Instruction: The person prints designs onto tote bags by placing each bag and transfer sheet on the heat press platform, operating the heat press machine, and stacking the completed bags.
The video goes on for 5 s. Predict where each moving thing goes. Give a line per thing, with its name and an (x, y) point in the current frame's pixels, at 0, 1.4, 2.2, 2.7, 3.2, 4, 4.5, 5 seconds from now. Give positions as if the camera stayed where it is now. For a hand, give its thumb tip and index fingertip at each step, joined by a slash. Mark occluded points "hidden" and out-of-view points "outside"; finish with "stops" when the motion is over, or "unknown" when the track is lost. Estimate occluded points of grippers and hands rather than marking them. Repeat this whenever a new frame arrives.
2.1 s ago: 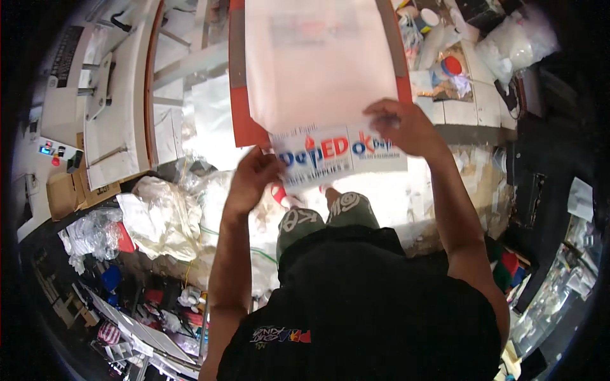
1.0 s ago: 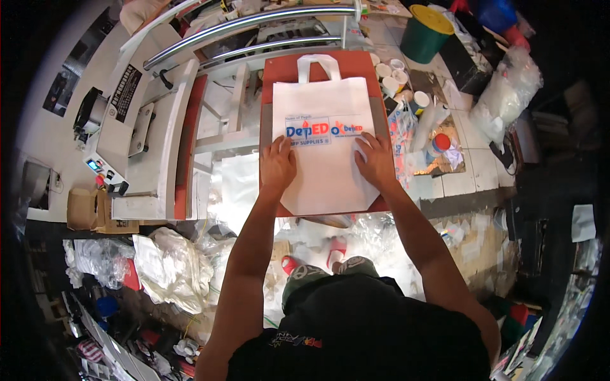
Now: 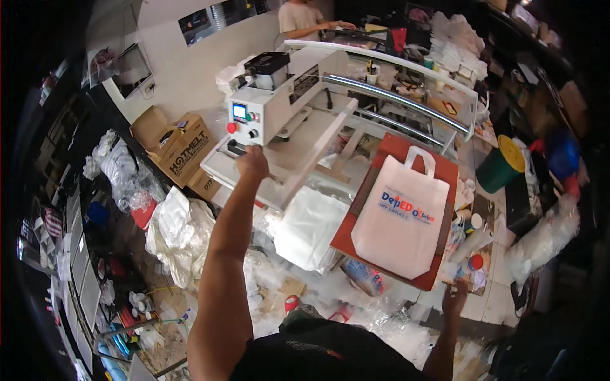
white heat press head: (281, 124) (404, 175) (360, 205) stops
white tote bag: (310, 229) (310, 229) (310, 229) (310, 229) (309, 215) (306, 207) (306, 209) (223, 180)
left hand: (260, 166)/(251, 151) (222, 257)/(221, 253) (182, 241)/(182, 241) (197, 234)/(197, 235) (192, 261)/(191, 261) (210, 268)/(208, 267) (222, 265)/(221, 263) (223, 221)/(234, 203)
right hand: (449, 286)/(453, 281) (395, 219)/(404, 213) (276, 160)/(277, 158) (300, 291)/(313, 296) (321, 253)/(330, 258) (325, 242)/(341, 248) (331, 251)/(337, 252) (278, 253)/(300, 243)

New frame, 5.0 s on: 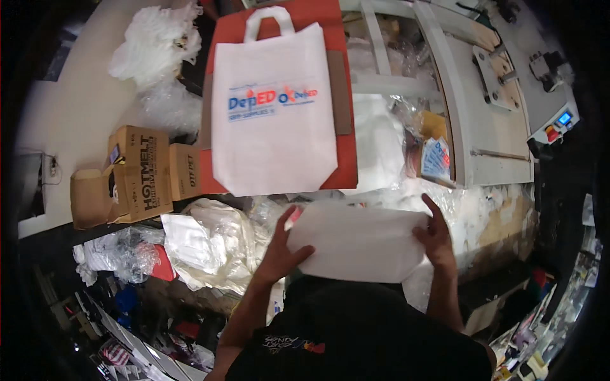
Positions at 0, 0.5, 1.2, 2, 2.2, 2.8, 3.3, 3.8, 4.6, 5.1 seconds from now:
white tote bag: (355, 242) (132, 75) (241, 122) (244, 107) (270, 112) (259, 114) (222, 133) (261, 108) (230, 127) (230, 127)
DepED logo transfer sheet: hidden hidden hidden hidden hidden (427, 156) (427, 155) (382, 228) (251, 99) (251, 106)
left hand: (314, 250)/(294, 209) (66, 197)/(39, 186) (224, 155)/(220, 140) (261, 138)/(253, 112) unknown
right hand: (414, 232)/(422, 201) (487, 64)/(515, 33) (322, 124)/(324, 112) (253, 41)/(280, 23) (261, 37)/(288, 17) (420, 180)/(430, 169) (437, 140)/(440, 139) (404, 209)/(403, 206) (306, 123)/(309, 101) (315, 123)/(319, 105)

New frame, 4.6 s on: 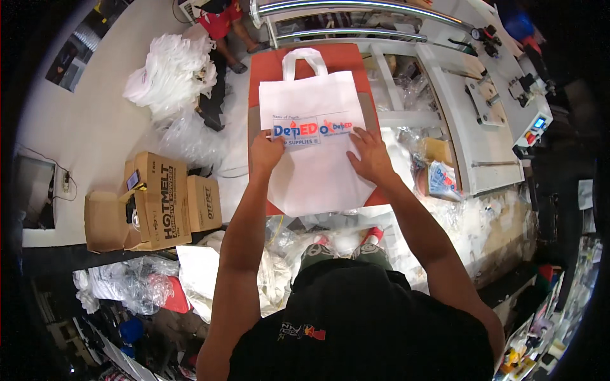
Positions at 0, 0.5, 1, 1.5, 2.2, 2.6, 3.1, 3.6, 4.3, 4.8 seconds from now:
white heat press head: (484, 107) (484, 107) (484, 107) (490, 103) (381, 105) (312, 112) (307, 108) stops
DepED logo transfer sheet: hidden hidden hidden hidden (485, 125) (485, 125) (485, 125) (476, 123) (443, 249) hidden
DepED logo transfer sheet: (312, 130) (316, 136) (317, 146) (317, 146) (317, 146) hidden hidden hidden hidden hidden
left hand: (282, 138)/(275, 135) (276, 142)/(263, 135) (235, 218)/(228, 213) (257, 266)/(253, 263) (316, 284)/(314, 285) (350, 319)/(346, 320) (351, 323)/(352, 325) (372, 299)/(372, 300) (394, 291)/(388, 292) (380, 332)/(376, 332)
right hand: (351, 153)/(353, 135) (358, 153)/(361, 138) (508, 156)/(520, 152) (505, 148)/(512, 141) (415, 174)/(415, 149) (354, 188)/(342, 155) (472, 184)/(473, 175) (489, 120)/(491, 111) (442, 229)/(442, 228) (393, 180)/(404, 173)

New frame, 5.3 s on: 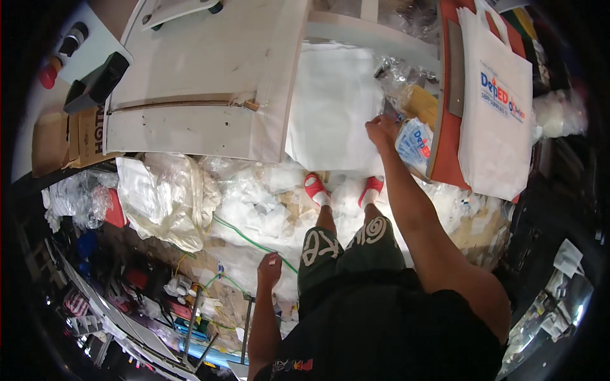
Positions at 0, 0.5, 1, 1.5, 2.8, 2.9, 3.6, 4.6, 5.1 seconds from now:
white tote bag: (334, 107) (387, 228) hidden (503, 114) (502, 132) (507, 117) stops
DepED logo transfer sheet: hidden hidden hidden hidden hidden hidden (426, 168) (515, 121) (506, 105)
left hand: (279, 257)/(276, 253) (323, 224)/(298, 188) unknown
right hand: (371, 123)/(375, 124) (434, 219)/(437, 199) unknown

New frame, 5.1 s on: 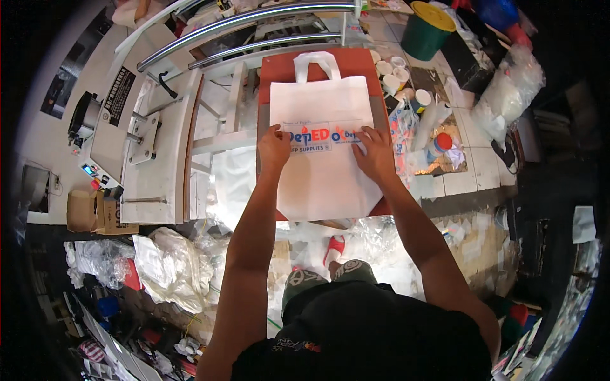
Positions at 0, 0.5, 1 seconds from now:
left hand: (287, 133)/(278, 127) (155, 190)/(143, 185) (129, 185)/(126, 188)
right hand: (356, 147)/(358, 134) (439, 188)/(446, 183) (409, 281)/(412, 286)

